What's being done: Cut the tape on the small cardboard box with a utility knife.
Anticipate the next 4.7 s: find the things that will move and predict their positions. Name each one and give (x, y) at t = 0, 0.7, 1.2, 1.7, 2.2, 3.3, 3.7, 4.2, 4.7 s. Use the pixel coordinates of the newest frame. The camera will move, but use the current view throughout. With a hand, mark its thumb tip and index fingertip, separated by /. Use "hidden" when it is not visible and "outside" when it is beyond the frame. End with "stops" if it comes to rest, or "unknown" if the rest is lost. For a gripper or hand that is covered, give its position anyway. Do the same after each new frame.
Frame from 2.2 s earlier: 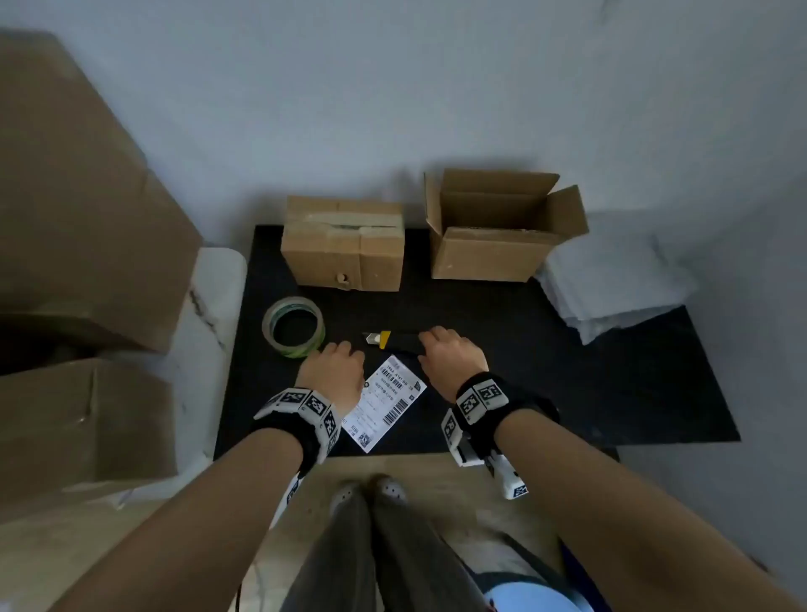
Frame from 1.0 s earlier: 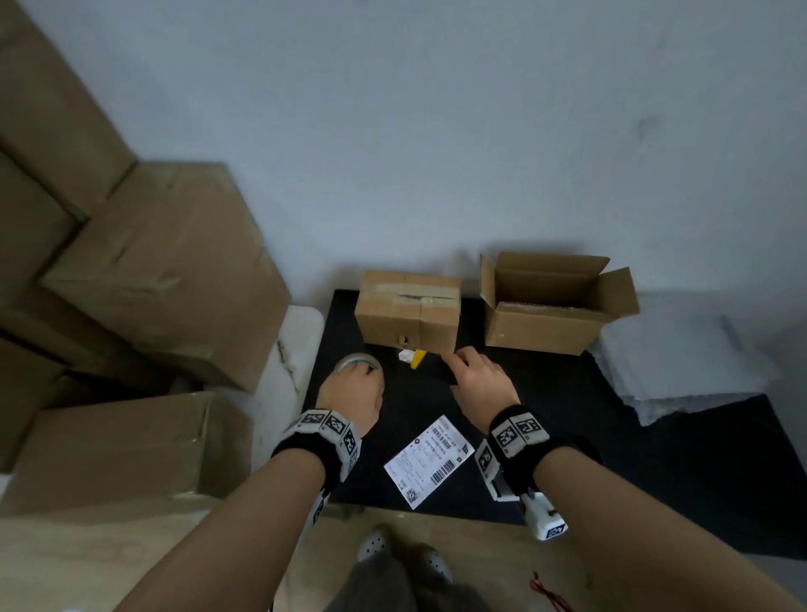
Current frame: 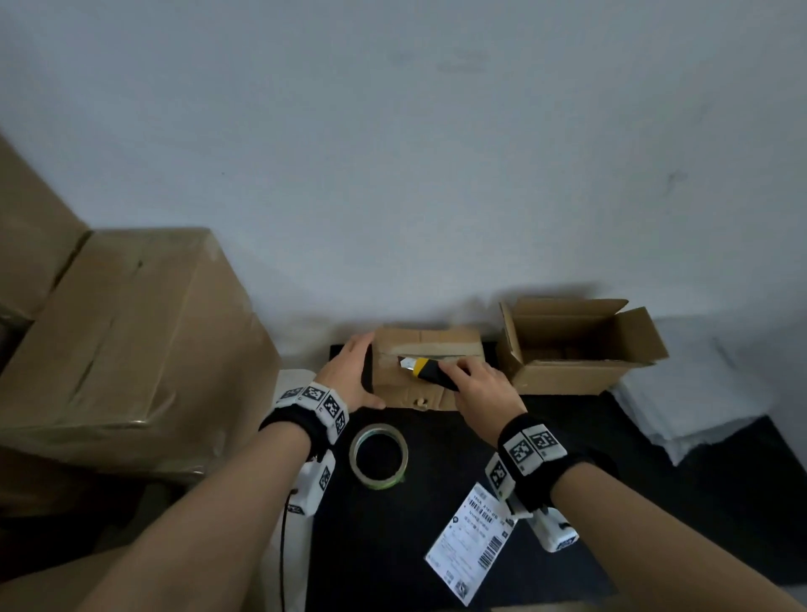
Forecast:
yellow and black utility knife: (439, 374) (435, 382) (422, 409) (410, 416) (421, 417) (487, 420) (448, 421) (455, 419) (507, 419)
small taped cardboard box: (426, 366) (425, 371) (425, 384) (427, 388) stops
left hand: (387, 404)/(372, 330) (391, 411)/(374, 341) (387, 430)/(375, 356) (385, 436)/(374, 361) (383, 435)/(375, 363) (385, 437)/(377, 364) stops
right hand: (458, 394)/(441, 357) (454, 405)/(436, 368) (434, 428)/(423, 399) (418, 430)/(409, 403) (426, 432)/(419, 410) (494, 438)/(483, 409) (456, 436)/(447, 412) (462, 434)/(452, 409) (513, 437)/(504, 411)

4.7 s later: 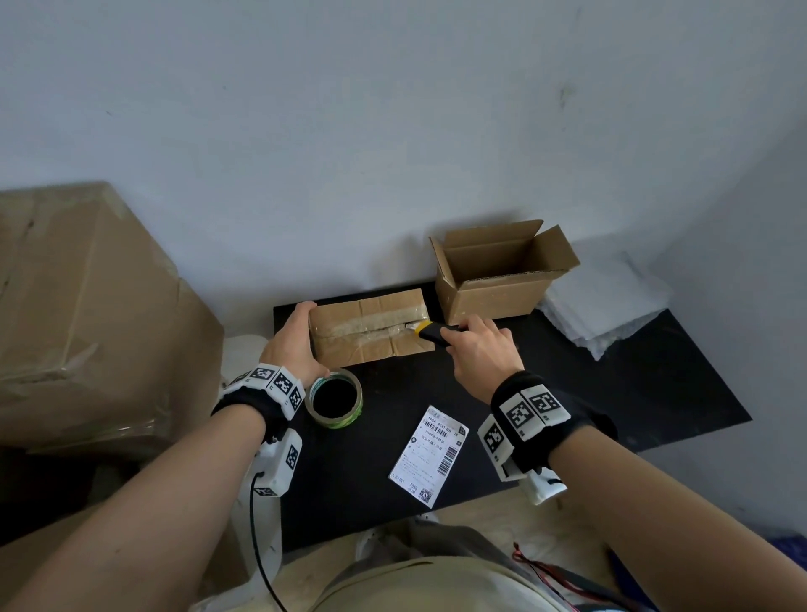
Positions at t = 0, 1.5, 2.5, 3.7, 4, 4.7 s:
yellow and black utility knife: (444, 336) (474, 345) (473, 339) (478, 360) (485, 365) (470, 343)
left hand: (339, 373)/(319, 311) (366, 361)/(349, 293) (367, 365)/(353, 299) stops
right hand: (450, 349)/(441, 330) (472, 344)/(470, 320) (476, 337)/(464, 307) (484, 360)/(467, 330) (489, 364)/(473, 333) (478, 344)/(463, 315)

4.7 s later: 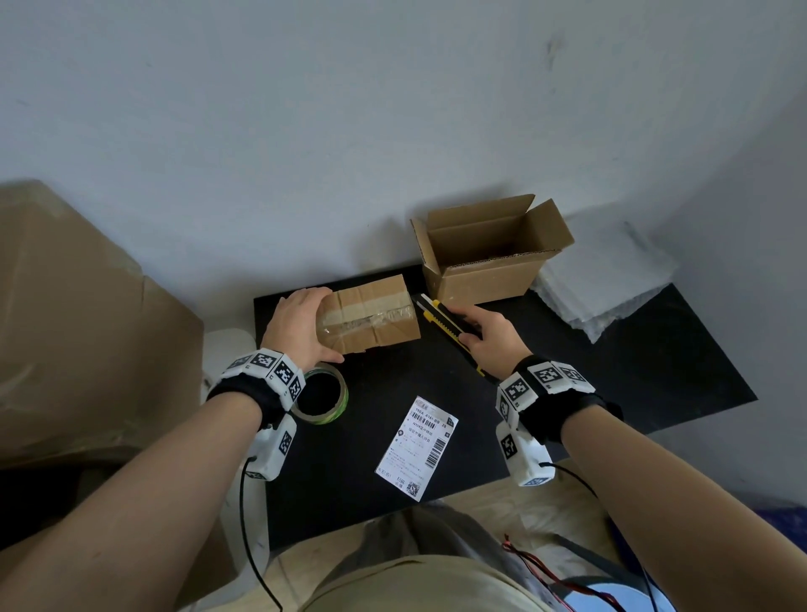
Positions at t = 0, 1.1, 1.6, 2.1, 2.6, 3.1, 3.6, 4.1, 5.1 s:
yellow and black utility knife: (455, 333) (445, 357) (438, 358) (449, 363) (444, 342) (424, 326) (434, 326) (435, 326) (445, 353)
small taped cardboard box: (362, 317) (346, 314) (342, 324) (332, 320) (336, 305) (326, 307) (335, 308) stops
left hand: (347, 361)/(329, 295) (360, 341)/(306, 315) (314, 323)/(355, 292) (324, 316)/(371, 328) (339, 346)/(358, 271) (360, 338)/(341, 272) (368, 339)/(354, 273) stops
right hand: (463, 334)/(448, 304) (446, 354)/(433, 323) (441, 356)/(429, 325) (451, 361)/(440, 330) (447, 340)/(437, 308) (428, 325)/(417, 295) (439, 329)/(426, 298) (440, 330)/(426, 300) (451, 354)/(433, 327)

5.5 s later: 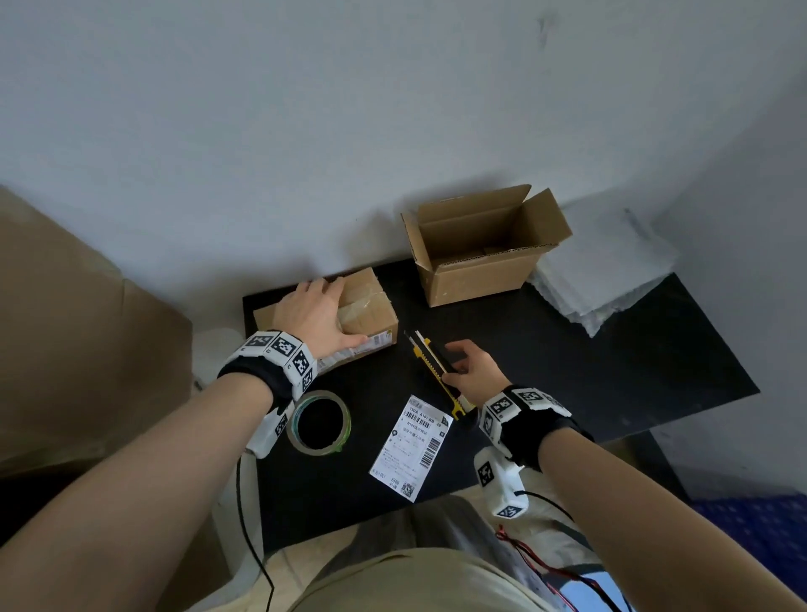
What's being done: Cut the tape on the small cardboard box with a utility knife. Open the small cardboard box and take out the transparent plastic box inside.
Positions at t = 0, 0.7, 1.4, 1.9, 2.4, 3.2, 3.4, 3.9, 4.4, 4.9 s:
yellow and black utility knife: (441, 376) (412, 390) (405, 397) stops
left hand: (371, 336)/(342, 277) (317, 356)/(322, 324) (296, 377)/(305, 342) (289, 363)/(308, 321) (283, 357)/(311, 319) (292, 352)/(311, 327) (296, 350)/(312, 330) (294, 351)/(305, 323) (287, 348)/(269, 316) (277, 325)/(281, 324)
right hand: (443, 374)/(443, 346) (413, 389)/(418, 374) (364, 316)/(354, 299) (369, 325)/(350, 304) (357, 304)/(360, 281) (345, 286)/(352, 279) (340, 295)/(352, 276) (369, 262)/(359, 251) (362, 287)/(364, 278) (362, 309)/(362, 292)

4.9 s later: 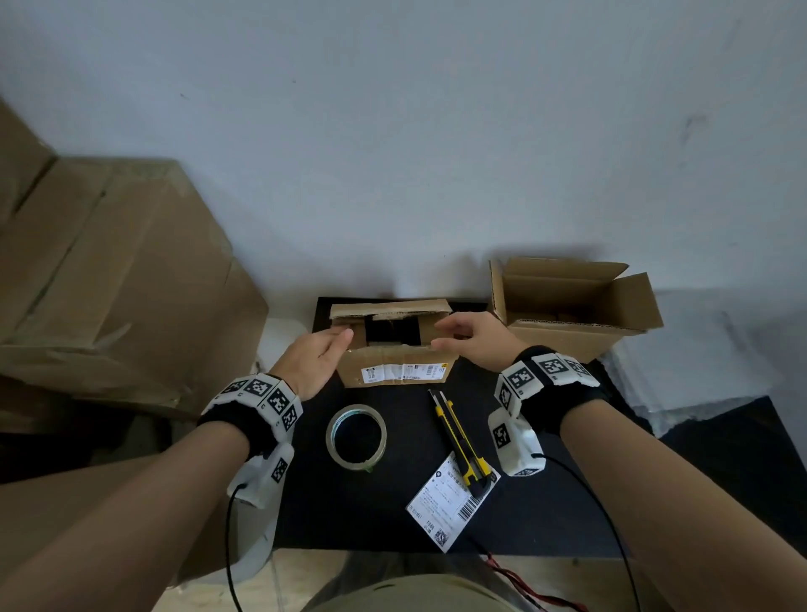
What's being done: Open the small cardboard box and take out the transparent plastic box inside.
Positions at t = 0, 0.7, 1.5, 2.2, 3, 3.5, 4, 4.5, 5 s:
transparent plastic container: hidden (376, 336) (376, 336) (353, 332) (347, 326) (368, 317) (420, 319) (510, 289) (593, 291)
left hand: (351, 334)/(352, 333) (372, 376)/(375, 349) (370, 368)/(338, 315) (369, 373)/(329, 289) (369, 369)/(330, 288) (365, 345)/(350, 274) (418, 329)/(423, 273) (497, 288)/(481, 255) (572, 306)/(554, 261)
right hand: (430, 341)/(433, 324) (430, 387)/(414, 341) (432, 371)/(458, 311) (388, 335)/(379, 317) (375, 321)/(371, 312) (406, 286)/(398, 280) (470, 305)/(466, 288) (530, 322)/(554, 266) (610, 267)/(601, 245)

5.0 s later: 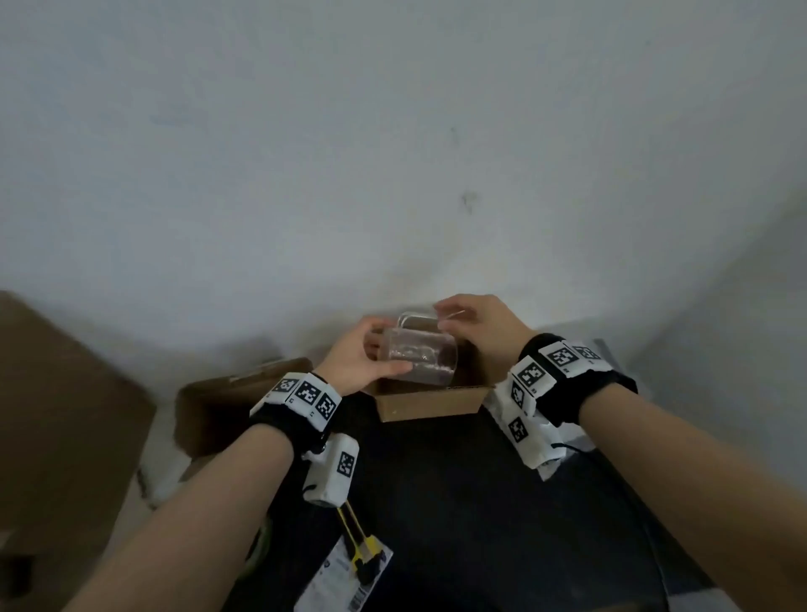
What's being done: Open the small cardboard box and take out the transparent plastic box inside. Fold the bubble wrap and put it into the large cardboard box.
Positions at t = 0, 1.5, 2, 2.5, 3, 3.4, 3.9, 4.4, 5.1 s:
transparent plastic container: (419, 353) (419, 382) (444, 374) (444, 374) (444, 374) (444, 374) (444, 374) hidden hidden
bubble wrap sheet: (593, 360) (593, 360) (593, 360) (593, 360) (593, 360) (567, 374) (598, 367) (603, 343) (521, 372)
left hand: (411, 369)/(396, 327) (415, 382)/(403, 361) (446, 351)/(449, 334) (586, 379)/(586, 367) (586, 425)/(573, 401) (580, 421)/(571, 409) (597, 373)/(587, 344) (582, 326)/(589, 335) (530, 306)/(534, 307)
right hand: (437, 327)/(432, 307) (437, 374)/(428, 374) (471, 348)/(476, 350) (596, 383)/(594, 374) (611, 433)/(592, 399) (604, 410)/(591, 408) (618, 365)/(611, 365) (656, 314)/(659, 276) (542, 358)/(544, 328)

